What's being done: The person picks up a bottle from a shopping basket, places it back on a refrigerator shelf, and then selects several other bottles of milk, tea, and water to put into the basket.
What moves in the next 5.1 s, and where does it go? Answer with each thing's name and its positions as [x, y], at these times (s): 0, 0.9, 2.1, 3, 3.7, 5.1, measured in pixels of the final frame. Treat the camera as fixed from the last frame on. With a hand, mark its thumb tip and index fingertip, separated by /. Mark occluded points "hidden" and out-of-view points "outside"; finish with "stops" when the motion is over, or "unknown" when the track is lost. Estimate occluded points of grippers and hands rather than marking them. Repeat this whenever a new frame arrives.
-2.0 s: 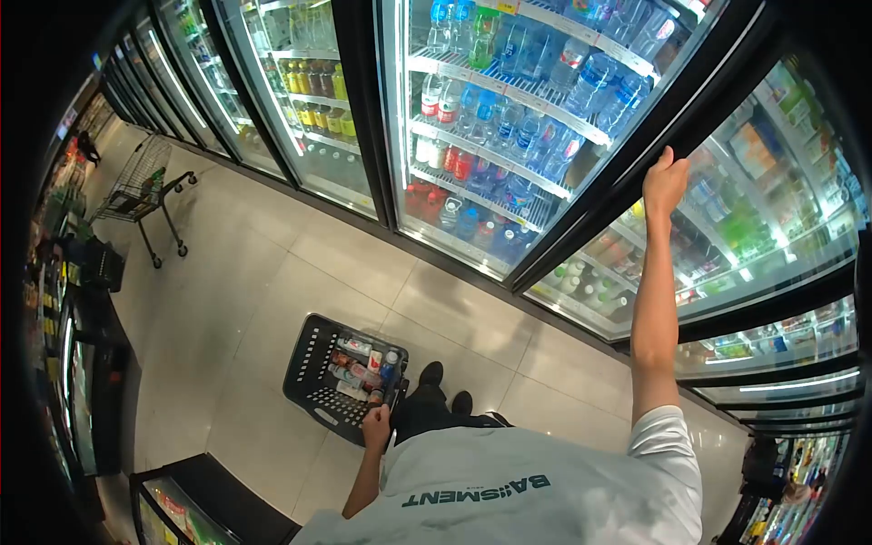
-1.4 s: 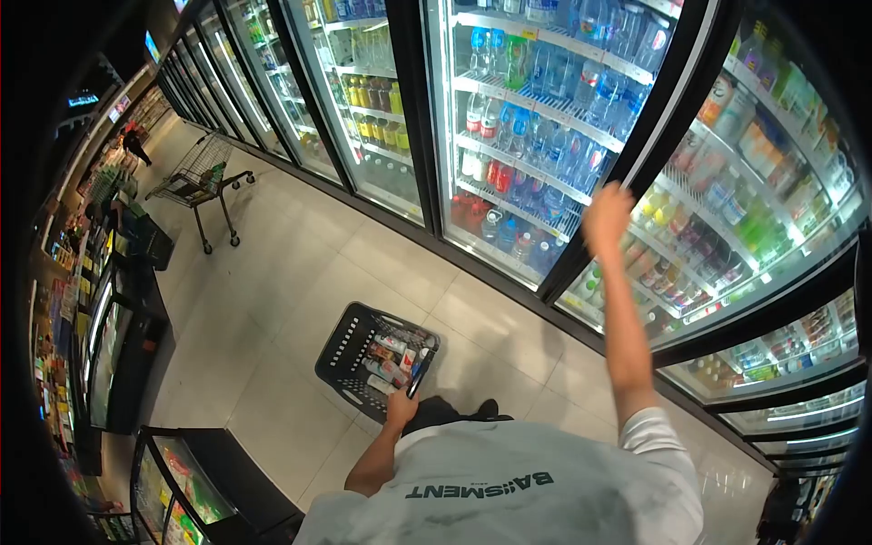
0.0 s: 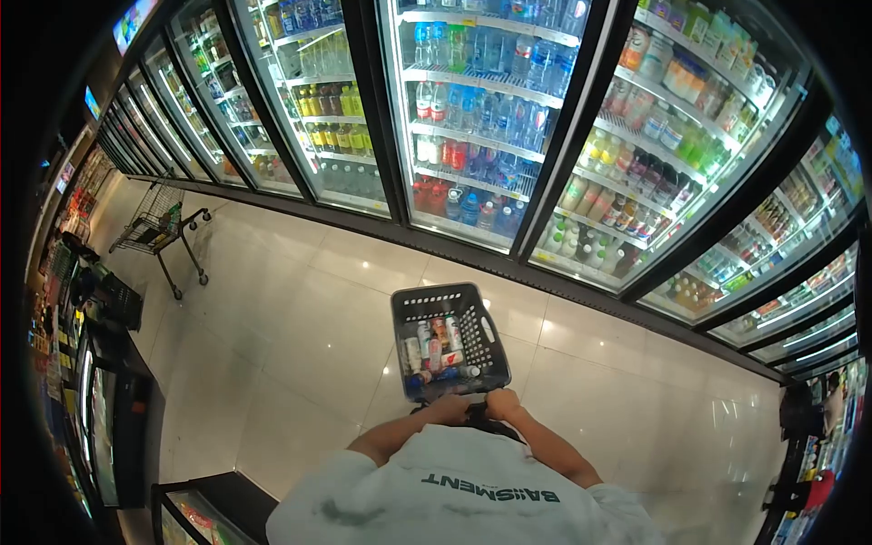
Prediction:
black shopping basket: [448, 342] [560, 393] [550, 404] [539, 393] stops
glass door of the water fridge: [484, 109] [484, 109] [484, 109] [492, 73] [465, 65] [441, 43]
left hand: [471, 414]/[470, 407] [407, 363]/[405, 359] [364, 155]/[358, 150] [381, 70]/[374, 58] [324, 96]/[328, 91] [478, 1]/outside
right hand: [489, 410]/[492, 405] [518, 402]/[520, 410] [515, 364]/[525, 372] [462, 324]/[470, 331] [358, 170]/[373, 157] [343, 123]/[351, 120]

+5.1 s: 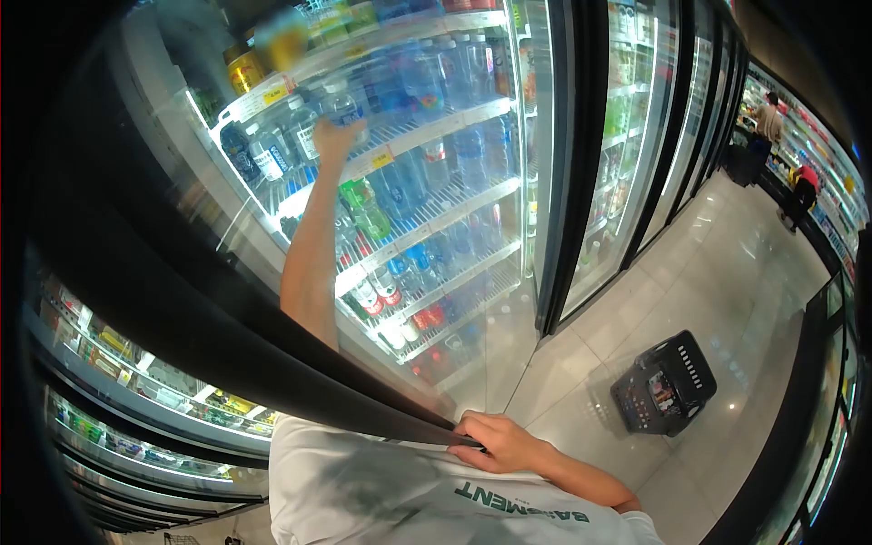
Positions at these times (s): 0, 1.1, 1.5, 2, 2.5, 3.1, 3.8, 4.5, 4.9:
glass door of the water fridge: [375, 218] [397, 228] [455, 235] [455, 235] [455, 235] [420, 225] [433, 229] [485, 225] [390, 176]
clear bottle with white cap: [341, 109] [343, 418] [511, 381] [696, 347] hidden hidden hidden hidden hidden
blue-tinted water bottle: [386, 84] [386, 84] [386, 84] [386, 84] [386, 84] [386, 84] [386, 84] [403, 77] [413, 73]
left hand: [365, 120]/[335, 118] [366, 433]/[336, 410] [509, 404]/[499, 365] [587, 342]/[576, 320] [444, 350]/[413, 339] [347, 324]/[324, 317] [422, 424]/[385, 415] [392, 302]/[373, 277] [439, 90]/[397, 78]
right hand: [457, 451]/[460, 438] [389, 398]/[374, 359] [521, 373]/[530, 359] [697, 348]/[704, 349] [656, 407]/[658, 409] [694, 386]/[693, 388] [528, 435]/[523, 425] [565, 477]/[574, 462] [536, 473]/[539, 457]

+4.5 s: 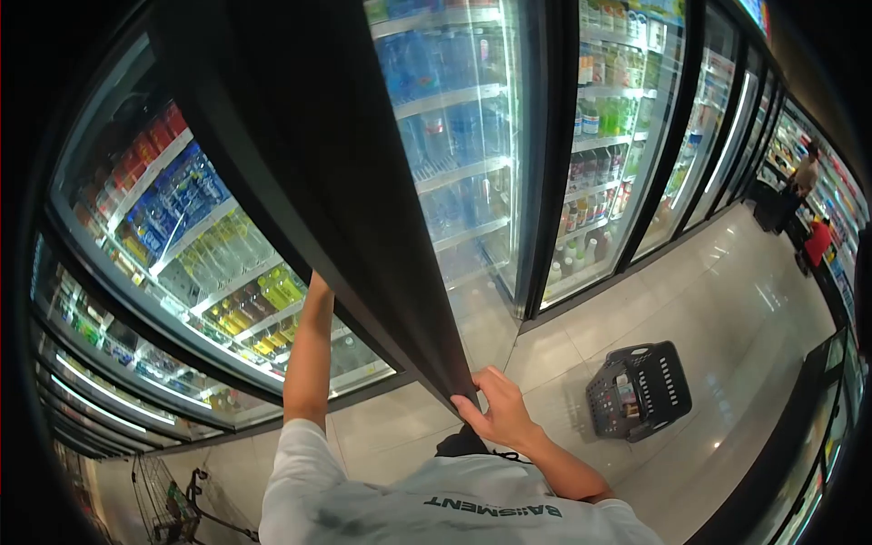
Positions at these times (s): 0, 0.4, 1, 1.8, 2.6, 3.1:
glass door of the water fridge: [443, 177] [375, 133] [366, 116] [380, 174] [435, 194] [435, 194]
blue-tinted water bottle: [407, 64] [415, 57] [418, 60] [297, 347] [643, 322] [632, 401]
left hand: [349, 219]/[342, 201] [431, 72]/[401, 60] [424, 77]/[404, 54] [307, 349]/[283, 326] [532, 301]/[524, 267] [540, 287]/[533, 252]
right hand: [458, 398]/[468, 384] [433, 386]/[439, 372] [392, 365]/[403, 355] [334, 308]/[336, 270] [651, 324]/[660, 324] [634, 397]/[638, 400]

